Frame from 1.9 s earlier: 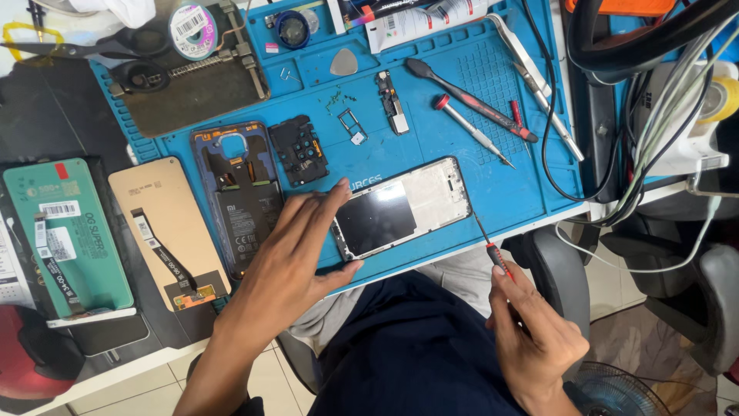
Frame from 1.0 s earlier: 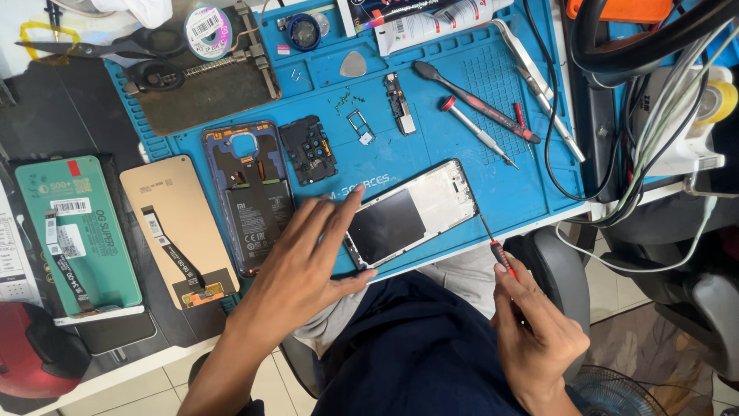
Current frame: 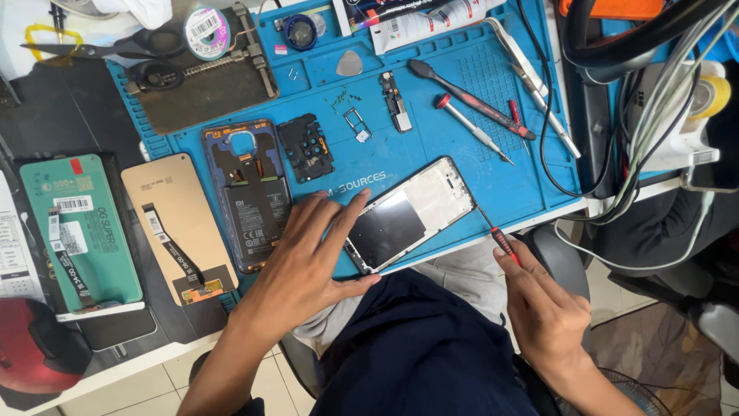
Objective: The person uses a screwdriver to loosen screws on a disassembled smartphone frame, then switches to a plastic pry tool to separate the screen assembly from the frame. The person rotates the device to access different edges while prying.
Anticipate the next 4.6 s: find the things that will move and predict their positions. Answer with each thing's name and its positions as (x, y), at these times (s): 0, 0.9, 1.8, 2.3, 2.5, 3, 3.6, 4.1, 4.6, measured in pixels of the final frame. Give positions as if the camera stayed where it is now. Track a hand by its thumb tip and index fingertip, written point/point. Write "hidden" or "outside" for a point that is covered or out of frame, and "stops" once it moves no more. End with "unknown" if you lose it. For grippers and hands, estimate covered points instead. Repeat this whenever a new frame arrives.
smartphone frame: (408, 216) (406, 214) (408, 216) (408, 218) (408, 218) (409, 201) stops
red and black screwdriver: (508, 250) (493, 229) (488, 211) (489, 210) (505, 205) (563, 226) (540, 167) stops
left hand: (376, 288)/(360, 193) (375, 283)/(368, 205) (375, 285)/(369, 206) (374, 289)/(368, 209) (373, 289)/(366, 209) (360, 256)/(359, 189) stops
right hand: (518, 266)/(502, 253) (502, 246)/(487, 227) (504, 235)/(482, 208) (504, 236)/(483, 210) (519, 230)/(500, 208) (555, 225)/(569, 210) (545, 168)/(534, 159) (544, 164)/(534, 152) (546, 167)/(533, 149)

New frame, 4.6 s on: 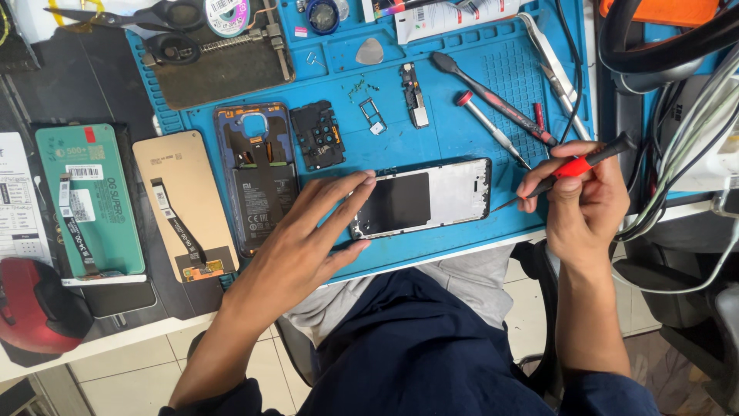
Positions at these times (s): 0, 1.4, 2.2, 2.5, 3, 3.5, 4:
red and black screwdriver: (565, 172) (551, 175) (558, 179) (565, 186) (525, 214) (560, 212) (565, 206)
right hand: (567, 177)/(555, 157) (547, 172)/(545, 160) (553, 175)/(551, 166) (566, 179)/(563, 174) (524, 208)/(528, 199) (556, 200)/(555, 207) (563, 190)/(567, 188)

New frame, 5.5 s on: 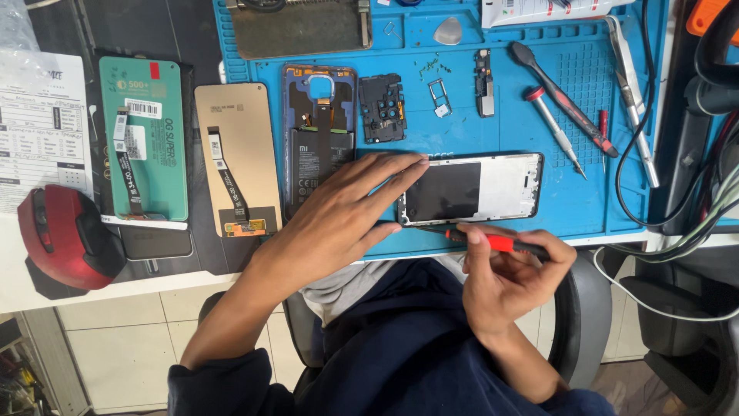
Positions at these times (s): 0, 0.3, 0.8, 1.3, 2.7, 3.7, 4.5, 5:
red and black screwdriver: (483, 239) (468, 252) (458, 261) (457, 262) (481, 235) (554, 221) (595, 225) (509, 224)
right hand: (479, 232)/(526, 233) (458, 244)/(501, 255) (451, 244)/(485, 268) (449, 245)/(482, 271) (478, 230)/(515, 234) (548, 210)/(588, 215) (590, 212)/(633, 220) (503, 217)/(540, 220)

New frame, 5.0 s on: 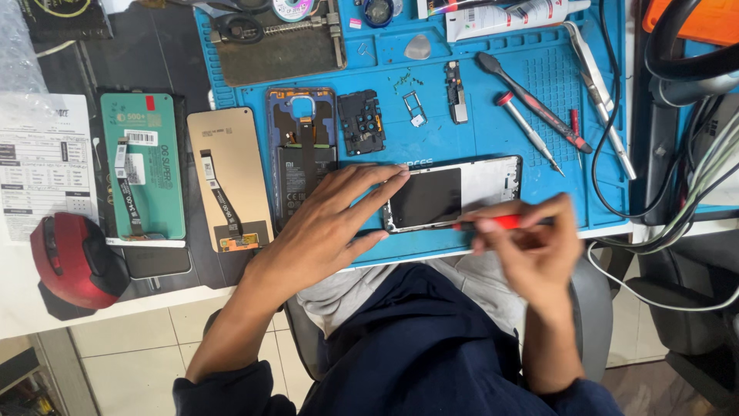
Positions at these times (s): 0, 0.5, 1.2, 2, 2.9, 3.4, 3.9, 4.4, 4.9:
smartphone frame: (451, 194) (446, 193) (446, 193) (446, 212) (445, 208) (429, 207) (446, 164) (553, 98) (547, 65)
red and black screwdriver: (491, 224) (473, 223) (474, 225) (453, 251) (488, 246) (499, 156) (545, 188) stops
black and red cleaning brush: (533, 103) (533, 103) (533, 103) (533, 103) (533, 103) (533, 103) (550, 81) (717, 69) outside
left hand: (384, 239)/(405, 172) (379, 237)/(399, 170) (388, 241)/(396, 170) (387, 266)/(394, 190) (387, 265)/(380, 173) (379, 247)/(357, 160) (416, 138)/(449, 67) outside outside
right hand: (491, 218)/(527, 219) (468, 223)/(504, 220) (470, 221)/(507, 218) (449, 254)/(488, 254) (490, 241)/(527, 244) (497, 192)/(495, 169) (546, 85)/(552, 70) (736, 82)/(712, 56) outside

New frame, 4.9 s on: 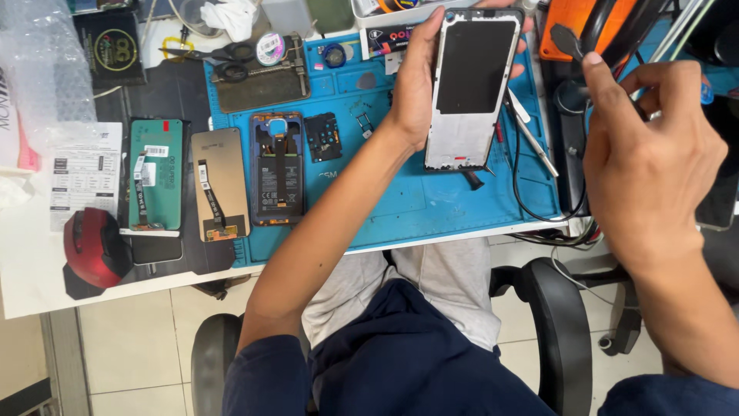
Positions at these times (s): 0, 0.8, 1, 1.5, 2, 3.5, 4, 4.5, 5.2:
smartphone frame: (471, 90) (483, 106) (477, 105) (477, 111) (494, 113) (466, 88) (465, 89) (471, 101) (477, 108)
black and red cleaning brush: (606, 79) (523, 81) (559, 70) (562, 139) (583, 114) (529, 191) (532, 190) (543, 181) (562, 201)
left hand: (436, 12)/(508, 9) (447, 31)/(519, 26) (442, 28)/(513, 22) (444, 40)/(514, 33) (454, 42)/(525, 34) (391, 36)/(454, 22) (398, 33)/(460, 25) (413, 37)/(477, 30) (413, 27)/(468, 20)
right hand: (616, 112)/(586, 65) (539, 99)/(518, 60) (561, 98)/(545, 59) (558, 142)/(549, 123) (585, 129)/(576, 111) (527, 187)/(526, 179) (542, 180)/(544, 165) (535, 176)/(539, 164) (576, 213)/(557, 192)

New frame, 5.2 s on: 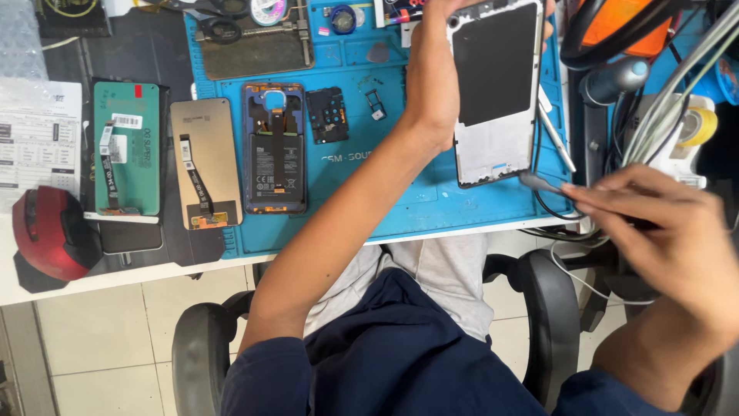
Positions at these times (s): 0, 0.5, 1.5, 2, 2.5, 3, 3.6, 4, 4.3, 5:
smartphone frame: (497, 92) (497, 96) (501, 121) (496, 109) (493, 96) (508, 102) (494, 97) (495, 100) (479, 82) (471, 74)
black and red cleaning brush: (583, 199) (573, 145) (588, 103) (536, 145) (528, 190) (518, 80) (493, 128) (488, 111) (521, 180) (499, 142)
left hand: outside outside/(529, 11) (495, 9)/(573, 30) (478, 4)/(557, 10) outside/(537, 3) outside/(565, 3) outside/(549, 2) (464, 6)/(551, 8) outside/(508, 0) outside
right hand: (591, 210)/(576, 188) (581, 160)/(579, 142) (593, 122)/(592, 104) (536, 157)/(530, 143) (535, 204)/(505, 187) (510, 106)/(512, 61) (499, 158)/(481, 109) (500, 146)/(482, 93) (543, 212)/(510, 167) (496, 168)/(489, 135)

